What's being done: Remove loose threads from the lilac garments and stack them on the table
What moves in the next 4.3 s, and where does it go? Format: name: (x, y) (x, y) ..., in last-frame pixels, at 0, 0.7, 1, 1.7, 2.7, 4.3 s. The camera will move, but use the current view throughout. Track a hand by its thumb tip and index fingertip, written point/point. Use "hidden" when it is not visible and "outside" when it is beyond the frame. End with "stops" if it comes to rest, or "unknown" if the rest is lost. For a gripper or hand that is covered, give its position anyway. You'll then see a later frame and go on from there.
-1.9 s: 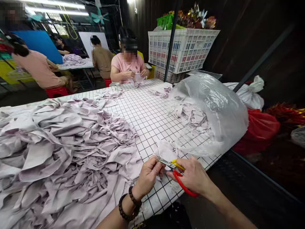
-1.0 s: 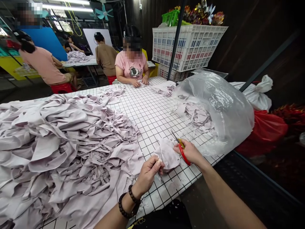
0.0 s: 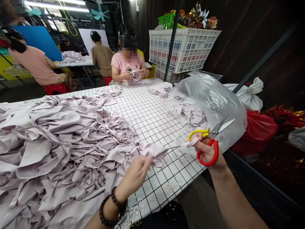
red and yellow scissors: (209, 140) (167, 162) (164, 155) (172, 168) (172, 170) (179, 102)
lilac garment: (155, 153) (149, 157) (149, 157) (145, 158) (145, 158) (110, 117)
left hand: (152, 158)/(155, 164) (160, 162)/(164, 168) (150, 158)/(155, 161) (156, 159)/(158, 167) (156, 161)/(160, 167) (127, 129)/(126, 128)
right hand: (194, 140)/(199, 139) (160, 159)/(162, 154) (157, 155)/(160, 151) (165, 172)/(172, 167) (167, 171)/(178, 172) (173, 102)/(176, 101)

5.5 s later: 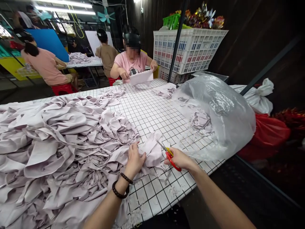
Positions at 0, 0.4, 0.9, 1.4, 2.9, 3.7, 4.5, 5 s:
red and yellow scissors: (169, 156) (168, 166) (174, 164) (161, 162) (172, 160) (177, 140) (183, 131) (174, 158)
lilac garment: (152, 151) (151, 151) (151, 152) (148, 155) (151, 156) (155, 157) (160, 153) (160, 160)
left hand: (145, 152)/(140, 142) (158, 165)/(158, 175) (160, 164)/(161, 167) unknown
right hand: (166, 163)/(168, 158) (169, 168)/(168, 164) (166, 165)/(167, 160) (155, 162)/(158, 159) (164, 161)/(166, 165) (166, 143)/(170, 142) (171, 132)/(176, 132) (167, 159)/(169, 153)

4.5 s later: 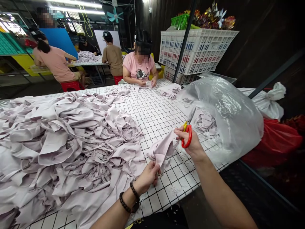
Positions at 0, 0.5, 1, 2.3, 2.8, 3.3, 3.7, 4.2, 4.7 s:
red and yellow scissors: (187, 130) (177, 156) (178, 160) (177, 172) (187, 133) (193, 118) (193, 118) (185, 131) (176, 154)
lilac garment: (163, 150) (163, 157) (164, 152) (169, 153) (173, 154) (125, 116) (125, 116) hidden hidden
lilac garment: hidden hidden hidden hidden hidden (206, 120) (161, 151) (162, 145) (165, 150)
left hand: (162, 164)/(159, 167) (159, 165)/(163, 167) (160, 160)/(165, 165) (162, 163)/(165, 169) (158, 150)/(162, 149) (127, 116)/(120, 106) (162, 140)/(162, 139) (154, 142)/(154, 144) (155, 151)/(154, 147)
right hand: (175, 131)/(180, 131) (170, 157)/(172, 152) (167, 161)/(172, 159) (171, 176)/(183, 176) (188, 134)/(190, 132) (195, 120)/(194, 118) (183, 122)/(187, 119) (179, 133)/(182, 131) (167, 157)/(172, 155)

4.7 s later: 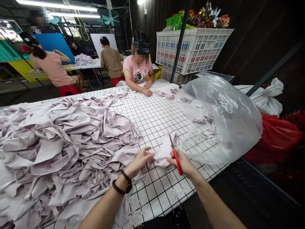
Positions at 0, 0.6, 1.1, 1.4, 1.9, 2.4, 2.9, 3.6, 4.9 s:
red and yellow scissors: (175, 156) (183, 158) (195, 172) (195, 182) (189, 181) (189, 182) (185, 142) (167, 142) (167, 169)
lilac garment: (164, 153) (173, 154) (177, 163) (178, 160) (176, 160) (175, 160) (174, 162) (163, 167) (152, 143)
left hand: (154, 154)/(153, 150) (168, 169)/(173, 174) (174, 163)/(178, 168) (176, 164)/(176, 168) (176, 167)/(176, 172) (174, 168)/(176, 173) (168, 164)/(169, 171) (161, 160)/(152, 158) (159, 160)/(158, 166)
right hand: (166, 160)/(172, 157) (183, 160)/(181, 155) (184, 171)/(189, 170) (187, 186)/(194, 181) (181, 185)/(190, 181) (183, 184)/(194, 188) (182, 146)/(182, 142) (167, 147)/(167, 143) (168, 171)/(167, 168)

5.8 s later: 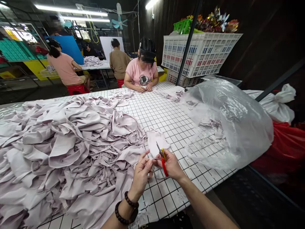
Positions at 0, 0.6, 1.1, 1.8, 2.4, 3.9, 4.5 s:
red and yellow scissors: (163, 160) (173, 171) (173, 172) (191, 147) (191, 138) (204, 177) (197, 185)
lilac garment: (156, 145) (158, 148) (158, 149) (159, 148) (111, 108) hidden hidden
left hand: (152, 160)/(155, 163) (160, 163)/(162, 167) (160, 165)/(162, 169) (163, 164)/(162, 154) (119, 116)/(106, 110) (186, 162)/(190, 168) (184, 169)/(185, 175)
right hand: (155, 161)/(158, 158) (167, 178)/(172, 170) (168, 176)/(176, 173) (188, 146)/(191, 146) (198, 139)/(195, 138) (194, 173)/(200, 174) (191, 186)/(197, 183)

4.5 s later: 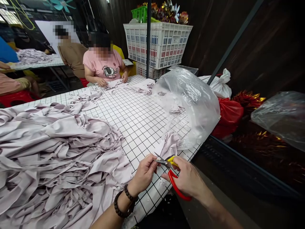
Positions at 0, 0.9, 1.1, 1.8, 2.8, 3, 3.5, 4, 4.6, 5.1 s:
red and yellow scissors: (172, 170) (179, 151) (166, 138) (158, 151) (155, 152) (155, 157) (163, 165) (160, 165) (162, 168) (169, 143)
lilac garment: (168, 146) (166, 148) (162, 152) (144, 148) (137, 151) (137, 152) (139, 152) (139, 152) (140, 153) (148, 153)
left hand: (158, 161)/(160, 165) (153, 160)/(155, 165) (148, 159)/(150, 164) (141, 157)/(141, 158) (145, 161)/(147, 163) (144, 160)/(148, 162) (146, 161)/(150, 163) (146, 162)/(150, 164) (147, 162)/(150, 167) (147, 155)/(142, 142)
right hand: (166, 174)/(172, 168) (175, 152)/(176, 151) (167, 141)/(165, 137) (158, 153)/(157, 151) (149, 153)/(150, 150) (150, 158)/(152, 156) (158, 172)/(163, 165) (154, 174)/(163, 166) (157, 170)/(166, 168) (165, 145)/(166, 142)

